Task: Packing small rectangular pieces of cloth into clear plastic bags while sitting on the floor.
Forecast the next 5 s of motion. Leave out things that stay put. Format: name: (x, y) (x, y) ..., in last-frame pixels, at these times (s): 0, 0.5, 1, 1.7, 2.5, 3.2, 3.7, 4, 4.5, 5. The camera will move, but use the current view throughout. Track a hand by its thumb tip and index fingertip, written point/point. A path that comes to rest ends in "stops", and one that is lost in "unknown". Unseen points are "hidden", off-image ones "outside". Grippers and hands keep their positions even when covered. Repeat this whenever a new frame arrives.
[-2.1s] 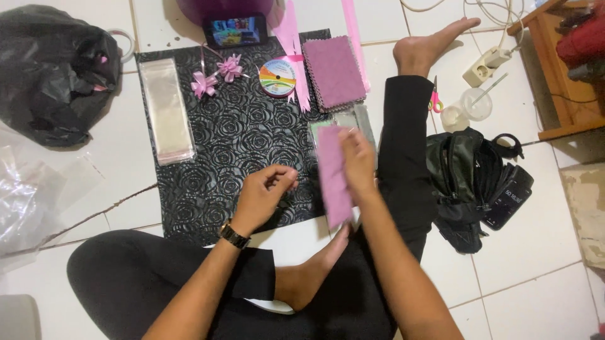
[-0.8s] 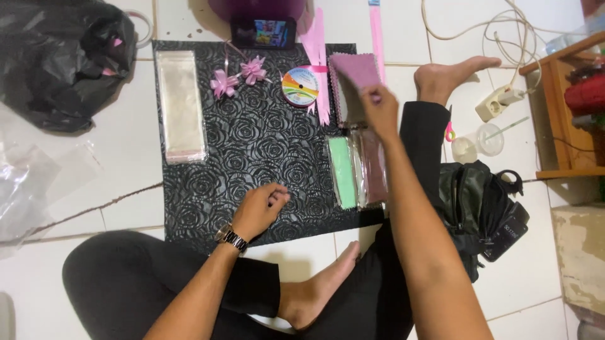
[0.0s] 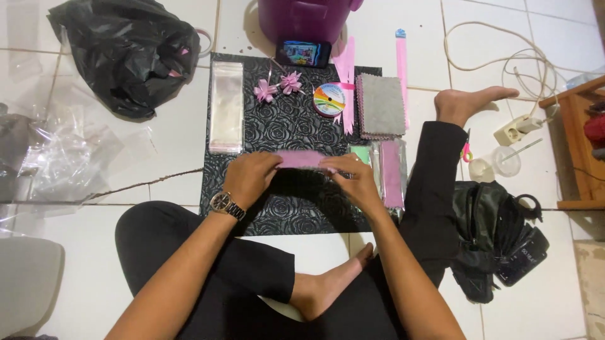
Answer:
grey and pink cloth: (301, 161) (291, 170) (294, 165) (288, 167) (278, 168) (292, 167) stops
clear plastic bag: hidden hidden hidden hidden (29, 179) (312, 207) (294, 219) (299, 186) (301, 188) (281, 162)
left hand: (274, 172)/(279, 167) (267, 169)/(262, 166) (268, 152)/(257, 151) (266, 163)/(263, 162) (35, 176)/(37, 175) (299, 209)/(293, 187) (285, 190)/(262, 162) (258, 179)/(243, 162) (262, 180)/(253, 175) (231, 164)/(229, 161)
right hand: (325, 174)/(321, 166) (321, 176)/(321, 178) (323, 168)/(325, 171) (306, 169)/(306, 166) (312, 179)/(314, 172) (315, 235)/(316, 212) (327, 227)/(324, 216) (337, 201)/(340, 193) (342, 196)/(343, 190) (342, 186)/(349, 176)

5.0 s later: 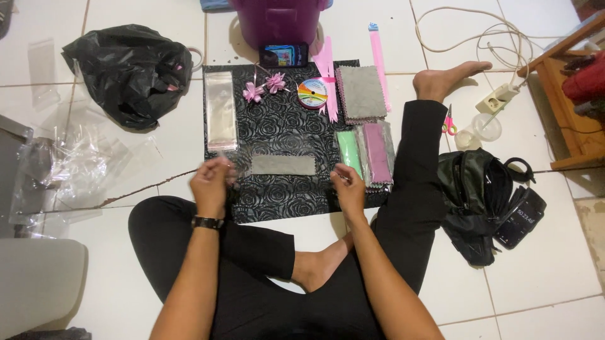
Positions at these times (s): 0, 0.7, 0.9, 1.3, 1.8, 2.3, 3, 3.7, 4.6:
grey and pink cloth: (283, 164) (282, 167) (308, 168) (318, 184) (305, 194) (292, 193) (290, 199) (298, 203) (299, 191)
clear plastic bag: (269, 156) (243, 154) (244, 160) (246, 163) (242, 164) (243, 166) (247, 164) (261, 160) (286, 166)
left hand: (225, 160)/(223, 159) (261, 160)/(260, 156) (275, 179)/(272, 178) (273, 185)/(266, 179) (264, 183)/(264, 184) (269, 182)/(267, 184) (277, 183)/(275, 184) (280, 178)/(280, 176) (284, 181)/(285, 179)
right hand: (330, 174)/(336, 165) (281, 171)/(287, 164) (300, 166)/(305, 162) (313, 171)/(313, 168) (297, 184)/(302, 181) (288, 185)/(291, 186) (288, 187)/(287, 184) (286, 180)/(287, 175) (303, 181)/(308, 177)

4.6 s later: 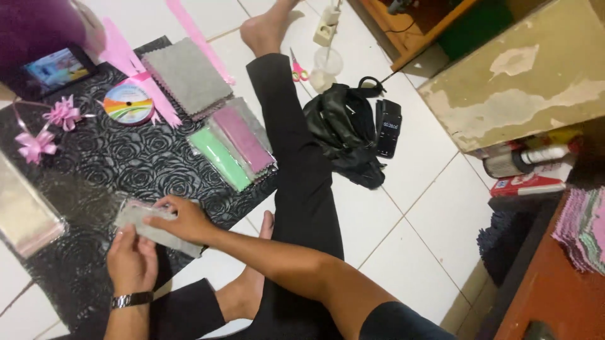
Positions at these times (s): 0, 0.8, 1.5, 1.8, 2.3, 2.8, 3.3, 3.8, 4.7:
grey and pink cloth: (157, 229) (148, 222) (128, 218) (124, 209) (140, 206) (170, 274) (145, 330) (139, 314) (197, 248)
clear plastic bag: (118, 212) (119, 218) (100, 219) (104, 207) (136, 202) (168, 277) outside (119, 329) (188, 254)
left hand: (130, 229)/(131, 225) (154, 227)/(160, 218) (146, 226)/(149, 214) (163, 227)/(165, 218) (143, 227)/(153, 223) (196, 278)/(131, 247) (147, 282)/(141, 278) (116, 294)/(125, 280) (169, 237)/(168, 235)
right hand: (150, 221)/(158, 207) (143, 219)/(160, 213) (152, 222)/(165, 212) (159, 216)/(170, 202) (173, 212)/(165, 199) (176, 242)/(163, 237) (148, 293)/(136, 248) (160, 270)/(153, 244) (190, 197)/(190, 199)

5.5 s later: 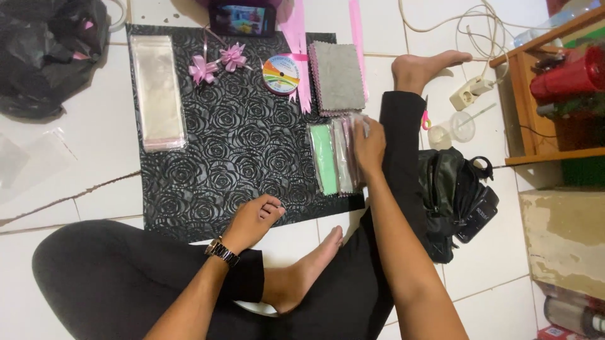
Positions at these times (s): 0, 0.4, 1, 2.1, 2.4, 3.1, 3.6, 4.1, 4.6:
grey and pink cloth: (338, 76) (338, 76) (340, 73) (246, 182) (246, 164) stops
left hand: (279, 213)/(278, 207) (281, 209)/(278, 204) (281, 210)/(278, 205) (229, 191)/(229, 176) (216, 181)/(220, 176) (218, 182)/(211, 180) (207, 173)/(205, 175) (206, 177)/(199, 178) (232, 170)/(235, 169)
right hand: (356, 123)/(363, 118) (324, 104)/(331, 101) (329, 102)/(330, 104) (265, 183)/(261, 174) (281, 181)/(273, 176) (278, 171)/(279, 165) (271, 154)/(271, 152) (269, 158)/(278, 155) (264, 155)/(257, 155)

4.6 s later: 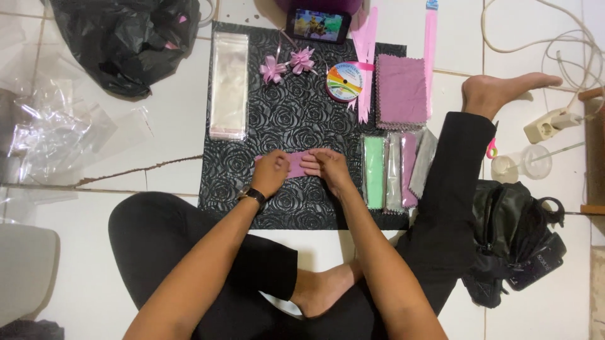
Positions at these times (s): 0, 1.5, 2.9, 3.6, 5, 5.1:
grey and pink cloth: (295, 164) (328, 176) (327, 177) (342, 181) (336, 183) (333, 188)
clear plastic bag: hidden hidden (321, 150) (288, 145) (286, 149) (284, 144)
left hand: (285, 165)/(287, 164) (167, 126)/(142, 110) (300, 178)/(297, 166) (303, 171)/(292, 173) (280, 169)/(271, 168) (282, 163)/(276, 163)
right hand: (316, 155)/(309, 154) (324, 162)/(325, 162) (330, 161)/(329, 160) (342, 164)/(343, 160) (337, 175)/(340, 169) (340, 173)/(338, 171)

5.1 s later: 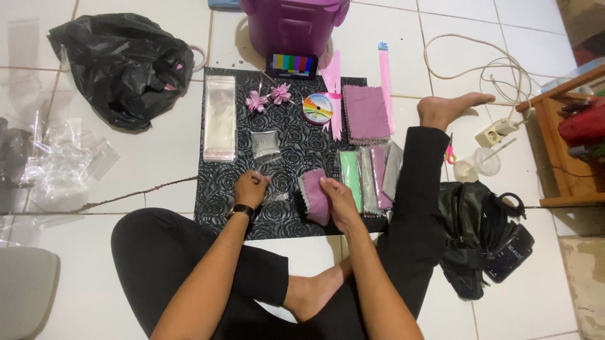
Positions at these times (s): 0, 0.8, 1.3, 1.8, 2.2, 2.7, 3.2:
grey and pink cloth: (315, 195) (307, 217) (307, 215) (304, 215) (306, 213) (307, 212) (313, 207)
left hand: (269, 181)/(263, 182) (283, 180)/(285, 179) (295, 182)/(300, 177) (294, 183)/(301, 176) (293, 190)/(298, 182) (291, 180)/(295, 177) (289, 179)/(287, 183)
right hand: (319, 182)/(318, 181) (305, 198)/(308, 199) (302, 194)/(310, 194) (301, 188)/(313, 189) (297, 188)/(311, 190) (296, 188)/(307, 191) (312, 193)/(312, 195)

